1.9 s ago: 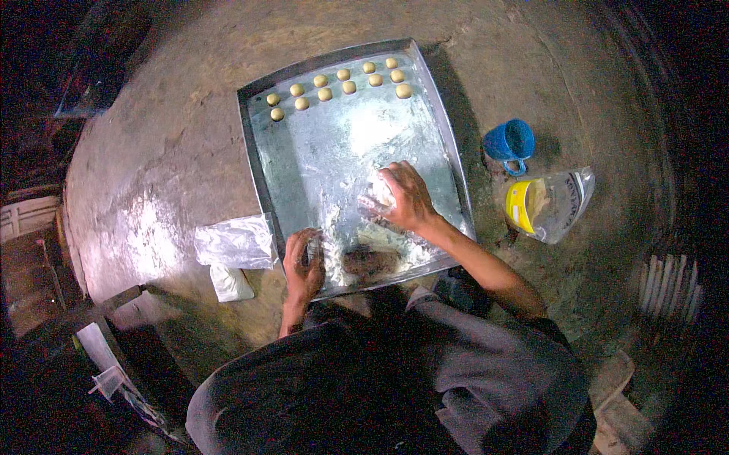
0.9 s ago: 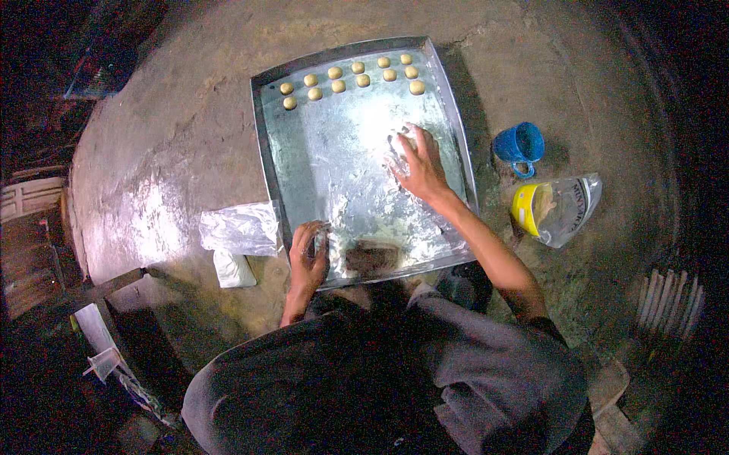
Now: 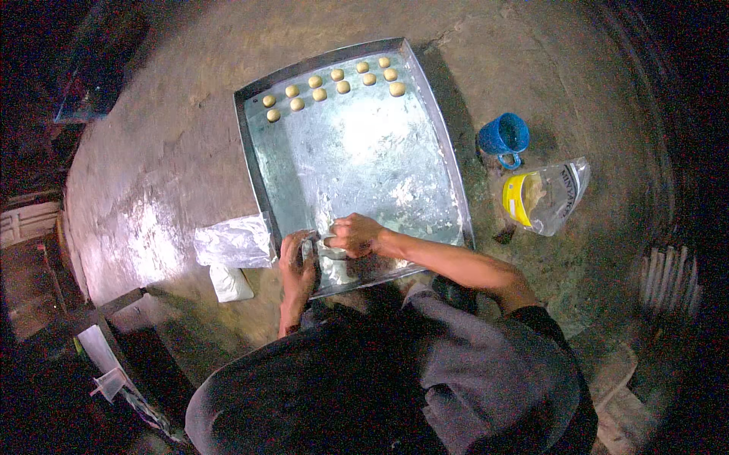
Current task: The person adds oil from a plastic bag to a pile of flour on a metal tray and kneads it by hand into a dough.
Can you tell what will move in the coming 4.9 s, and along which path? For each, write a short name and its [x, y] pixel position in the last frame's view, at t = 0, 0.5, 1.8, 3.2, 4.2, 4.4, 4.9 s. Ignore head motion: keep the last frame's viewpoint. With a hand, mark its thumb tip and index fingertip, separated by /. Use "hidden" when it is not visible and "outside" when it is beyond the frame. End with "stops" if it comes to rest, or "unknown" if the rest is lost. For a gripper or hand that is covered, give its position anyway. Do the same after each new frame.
pale dough lump: [335, 240] [383, 201] [358, 216] [373, 203] [361, 242] [359, 230] [362, 236]
left hand: [309, 252]/[307, 234] [309, 255]/[308, 235] [312, 257]/[310, 240] [310, 259]/[311, 242] [315, 256]/[318, 240] [319, 252]/[319, 233] [374, 236]/[378, 221]
right hand: [344, 248]/[334, 241] [386, 232]/[376, 207] [355, 231]/[352, 217] [365, 218]/[368, 189] [359, 246]/[357, 229] [367, 263]/[362, 241] [407, 193]/[400, 201]

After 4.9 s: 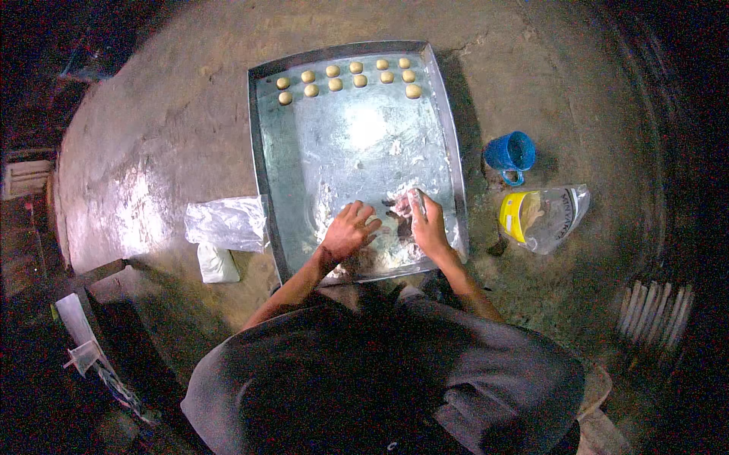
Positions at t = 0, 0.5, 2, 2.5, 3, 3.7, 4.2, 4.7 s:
pale dough lump: [358, 232] [387, 220] [383, 235] [365, 222] [337, 171] stops
crumbly flour and dough pile: [353, 260] [353, 260] [353, 260] [353, 260] [377, 235] [383, 238] [389, 240] [372, 244]
left hand: [370, 234]/[375, 218] [378, 233]/[389, 211] [309, 254]/[315, 233] [318, 258]/[315, 220] [340, 264]/[342, 235] [319, 259]/[328, 230] [330, 277]/[353, 249] [350, 280]/[360, 251]
right hand: [410, 195]/[402, 202] [403, 191]/[380, 190] [385, 248]/[377, 217] [377, 236]/[373, 208] [376, 160]/[376, 139] [411, 176]/[422, 148] [408, 222]/[414, 194] [403, 221]/[401, 190]

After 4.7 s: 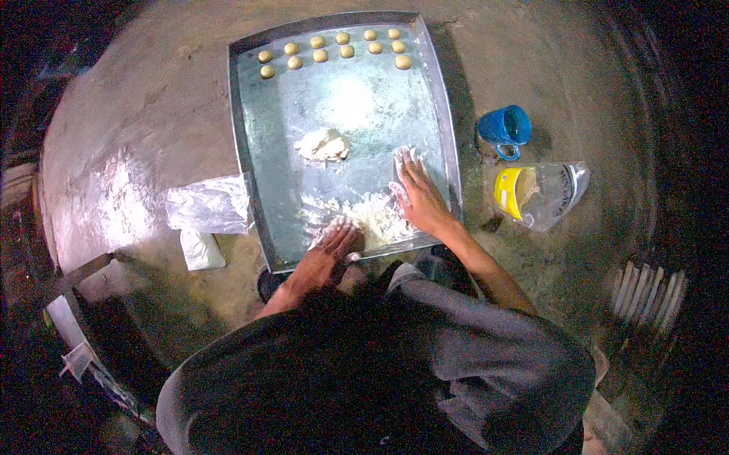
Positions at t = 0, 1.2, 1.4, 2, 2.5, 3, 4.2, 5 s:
crumbly flour and dough pile: [367, 220] [354, 221] [335, 217] [332, 218] [355, 227] [376, 222] [364, 221] [356, 211]
left hand: [341, 258]/[351, 228] [287, 238]/[288, 208] [288, 238]/[293, 212] [277, 234]/[281, 211] [299, 269]/[308, 242] [298, 244]/[314, 193] [337, 241]/[332, 184] [328, 220]/[329, 202]
right hand: [394, 195]/[392, 163] [331, 238]/[338, 235] [327, 239]/[332, 235] [325, 240]/[328, 235] [385, 233]/[372, 223] [417, 232]/[375, 200] [387, 225]/[368, 180] [374, 227]/[368, 210]

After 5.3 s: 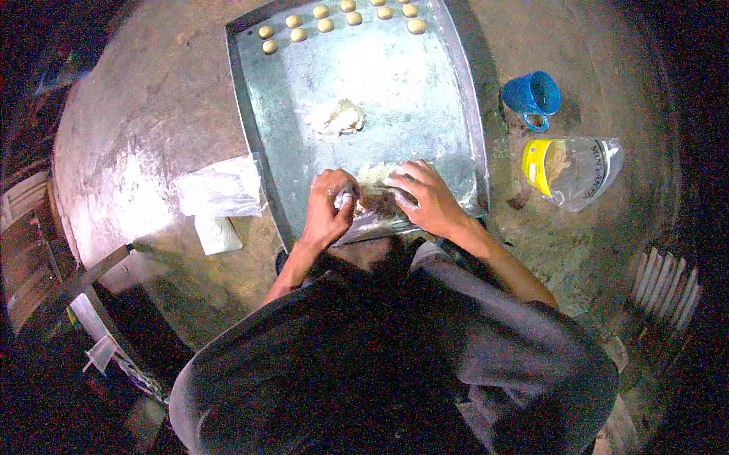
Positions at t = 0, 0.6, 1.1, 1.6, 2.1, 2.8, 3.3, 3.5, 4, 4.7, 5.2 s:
crumbly flour and dough pile: [371, 193] [372, 199] [362, 204] [372, 194] [380, 192] [359, 198] [368, 189] [374, 191] [380, 190] [347, 201] [336, 209]
left hand: [351, 195]/[351, 192] [331, 228]/[318, 175] unknown
right hand: [397, 198]/[391, 183] [402, 214]/[360, 195] [366, 219]/[343, 169] [403, 215]/[382, 167] [425, 210]/[407, 153] [344, 217]/[328, 166] [375, 193]/[379, 133] [399, 177]/[424, 124] [416, 165]/[441, 121] [373, 223]/[342, 195] [355, 226]/[347, 221]

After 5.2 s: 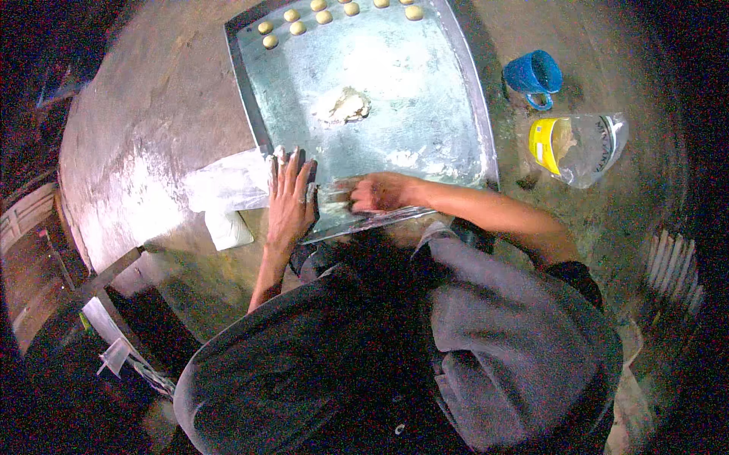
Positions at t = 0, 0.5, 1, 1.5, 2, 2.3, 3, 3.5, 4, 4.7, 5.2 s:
crumbly flour and dough pile: [347, 197] [394, 166] [405, 161] [406, 166] [402, 161] [397, 158] [387, 153] [425, 164] [404, 160] stops
left hand: [313, 187]/[310, 157] [340, 199]/[332, 159] [368, 202]/[338, 144] [365, 190]/[336, 141] [357, 202]/[329, 150] [354, 177]/[326, 135] [362, 175]/[328, 134] [408, 188]/[400, 137] [386, 174]/[369, 132] [387, 181]/[387, 145] [413, 185]/[394, 138]
right hand: [367, 213]/[359, 209] [420, 160]/[403, 153] [423, 181]/[396, 126] [407, 186]/[393, 126] [388, 176]/[384, 113] unknown

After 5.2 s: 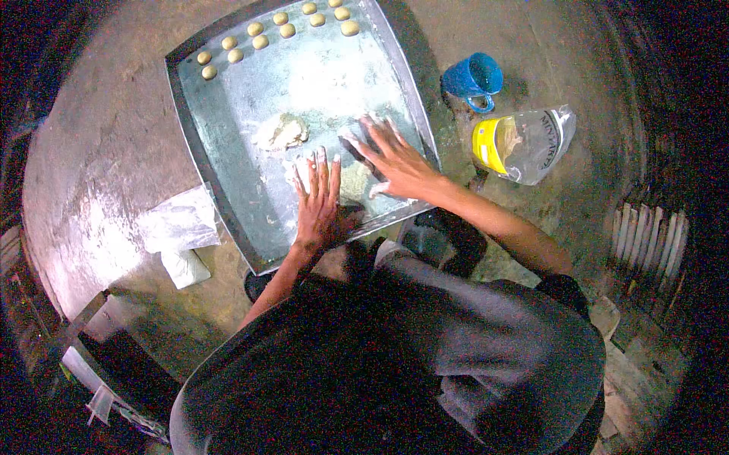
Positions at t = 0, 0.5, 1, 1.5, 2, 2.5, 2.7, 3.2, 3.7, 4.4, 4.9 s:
crumbly flour and dough pile: [351, 181] [342, 183] [332, 181] [332, 181] [332, 181] [332, 181] [332, 181] [333, 184] [328, 186] [322, 185] [281, 205]
left hand: [360, 205]/[336, 160] [337, 211]/[307, 164] [327, 211]/[286, 168] [328, 210]/[289, 168] [333, 212]/[291, 170] [336, 216]/[291, 168] [340, 221]/[301, 168] [336, 218]/[291, 167] [336, 217]/[290, 167] [308, 204]/[303, 170] [274, 203]/[264, 184]
right hand: [376, 189]/[356, 134] [358, 199]/[379, 160] [379, 188]/[414, 150] [403, 142]/[396, 118] [404, 206]/[408, 168] [397, 204]/[375, 169] [432, 180]/[387, 148] [427, 188]/[362, 157] [365, 193]/[318, 137] [339, 197]/[318, 162] [292, 212]/[277, 203]

